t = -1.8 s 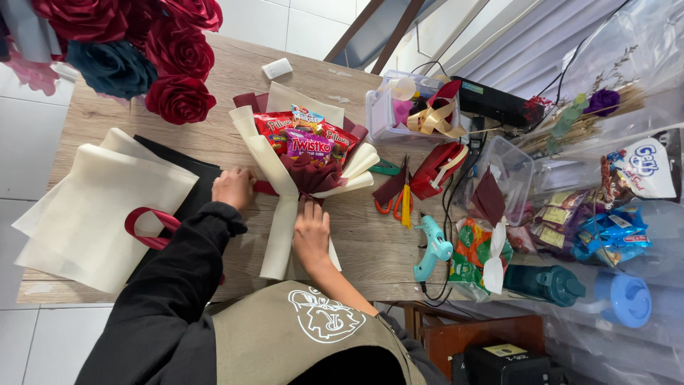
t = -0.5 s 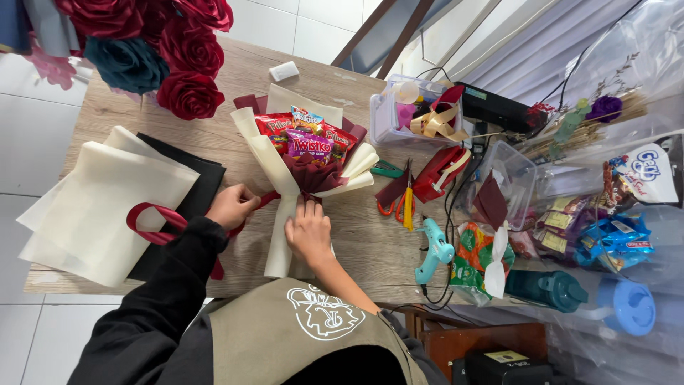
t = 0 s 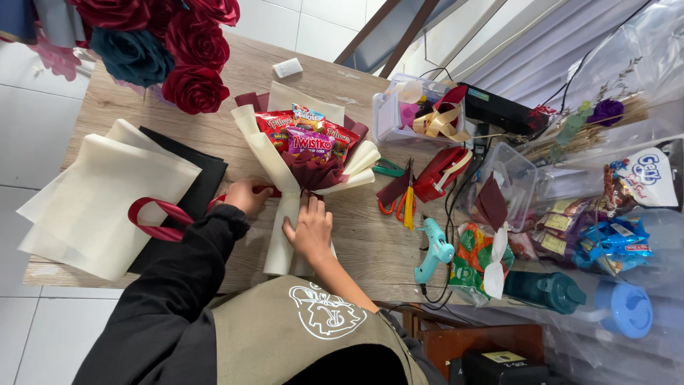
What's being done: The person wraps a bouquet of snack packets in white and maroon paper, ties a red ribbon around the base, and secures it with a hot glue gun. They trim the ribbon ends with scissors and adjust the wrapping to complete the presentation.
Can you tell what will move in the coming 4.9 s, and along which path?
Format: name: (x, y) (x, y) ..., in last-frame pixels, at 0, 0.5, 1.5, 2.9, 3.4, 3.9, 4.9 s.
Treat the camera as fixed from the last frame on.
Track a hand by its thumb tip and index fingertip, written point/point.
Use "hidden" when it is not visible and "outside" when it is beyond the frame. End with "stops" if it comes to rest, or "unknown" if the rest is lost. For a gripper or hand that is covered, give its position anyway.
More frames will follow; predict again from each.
long red satin ribbon: (160, 214) (163, 212) (172, 212) (172, 212) (180, 214) stops
orange-handled scissors: (401, 196) (401, 196) (401, 196) (400, 213) (381, 228) (353, 237) (318, 236)
left hand: (271, 189)/(268, 186) (269, 196)/(269, 192) (302, 188)/(302, 188) (300, 194)/(304, 188) (303, 193)/(306, 192) (297, 196)/(298, 196) (289, 202)/(288, 205)
right hand: (287, 223)/(305, 194) (286, 225)/(304, 194) (286, 228)/(299, 203) (397, 212)/(410, 208) (398, 222)/(366, 211) (346, 224)/(332, 228) (314, 222)/(300, 235)

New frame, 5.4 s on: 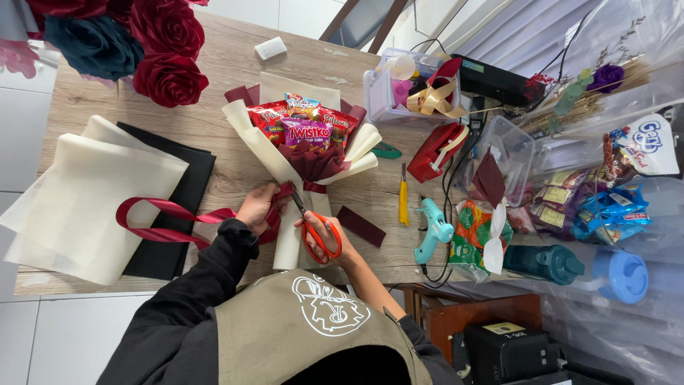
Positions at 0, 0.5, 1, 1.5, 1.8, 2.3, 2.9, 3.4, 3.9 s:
short red ribbon piece: hidden hidden hidden (308, 186) (308, 185) (295, 184) stops
orange-handled scissors: (313, 226) (315, 227) (315, 227) (381, 210) (373, 205) stops
left hand: (283, 188)/(282, 192) (285, 187)/(283, 192) (286, 189)/(282, 195) (289, 198)/(270, 194) (298, 190)/(280, 187) (290, 186)/(277, 184) (289, 191)/(286, 189) (290, 198)/(291, 191) (288, 197)/(278, 187)
right hand: (310, 210)/(297, 225) (313, 211)/(298, 226) (311, 210)/(299, 227) (376, 214)/(387, 202) (373, 210)/(382, 203) (316, 197)/(302, 181) (315, 201)/(300, 184) (295, 188)/(300, 188) (301, 183)/(303, 187)

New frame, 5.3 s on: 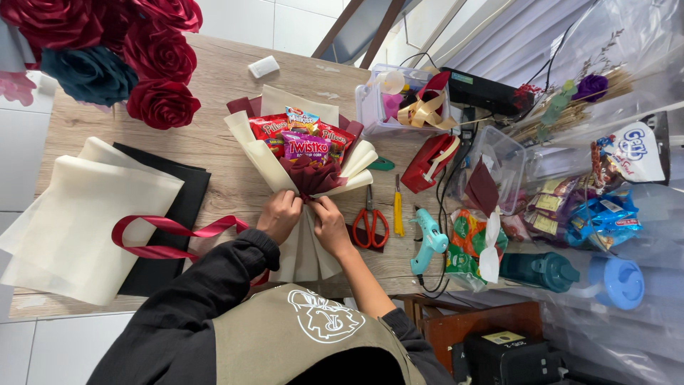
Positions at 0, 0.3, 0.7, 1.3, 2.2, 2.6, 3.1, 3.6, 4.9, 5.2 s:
left hand: (296, 202)/(293, 208) (295, 205)/(294, 213) (297, 209)/(299, 201) (298, 209)/(289, 197) (298, 212)/(282, 203) (305, 207)/(283, 201) (298, 208)/(279, 203) (296, 207)/(277, 201) (291, 200)/(291, 205) (295, 201)/(293, 206)
right hand: (318, 212)/(305, 203) (316, 212)/(303, 204) (307, 205)/(303, 202) (302, 201)/(304, 204) (315, 202)/(326, 204) (305, 200)/(311, 205) (308, 193)/(306, 200) (305, 210)/(304, 199) (305, 211)/(304, 205) (306, 211)/(303, 205)

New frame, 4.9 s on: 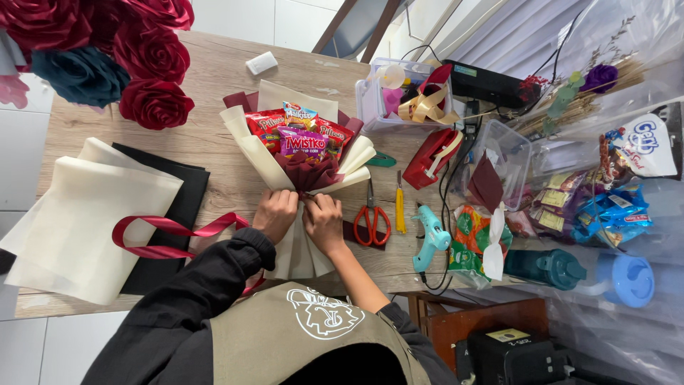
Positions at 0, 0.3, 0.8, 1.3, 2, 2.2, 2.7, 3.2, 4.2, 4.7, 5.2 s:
short red ribbon piece: (303, 196) (304, 196) (299, 199) (298, 195) (311, 196) (316, 196) (319, 193) (319, 195) (311, 196) stops
turquoise hot glue gun: (433, 236) (433, 236) (433, 236) (433, 236) (433, 236) (433, 236) (433, 236) (432, 233) (349, 199) (340, 194) (341, 195)
left hand: (290, 198)/(291, 203) (294, 199)/(292, 204) (299, 205)/(295, 201) (297, 211)/(293, 196) (302, 217)/(304, 193) (308, 219)/(308, 192) (311, 219)/(307, 194) (308, 205)/(305, 197) (304, 198)/(297, 204) stops
right hand: (305, 208)/(304, 202) (305, 208)/(303, 202) (298, 197)/(302, 197) (302, 196)/(305, 196) (318, 206)/(325, 200) (321, 206)/(328, 198) (354, 231)/(355, 221) (414, 240)/(433, 239) (339, 210)/(346, 219) (328, 203)/(340, 220) (329, 204)/(343, 219)

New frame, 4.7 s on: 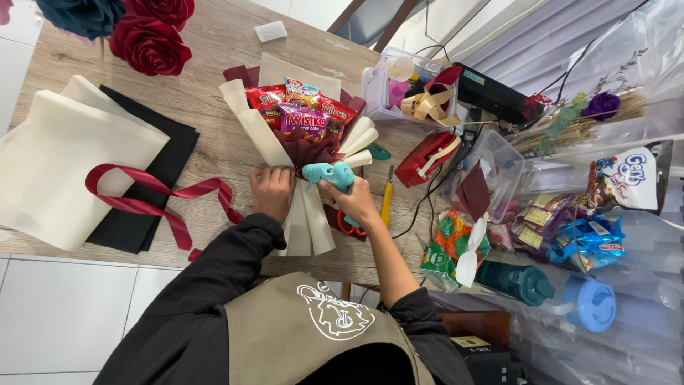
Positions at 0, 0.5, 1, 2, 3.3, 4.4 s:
turquoise hot glue gun: (332, 175) (333, 176) (366, 188) (397, 203) stops
right hand: (319, 182)/(328, 202) (320, 184)/(331, 202) (358, 184)/(354, 188) (381, 207)/(393, 208) (314, 189)/(312, 183) (310, 192)/(305, 179)

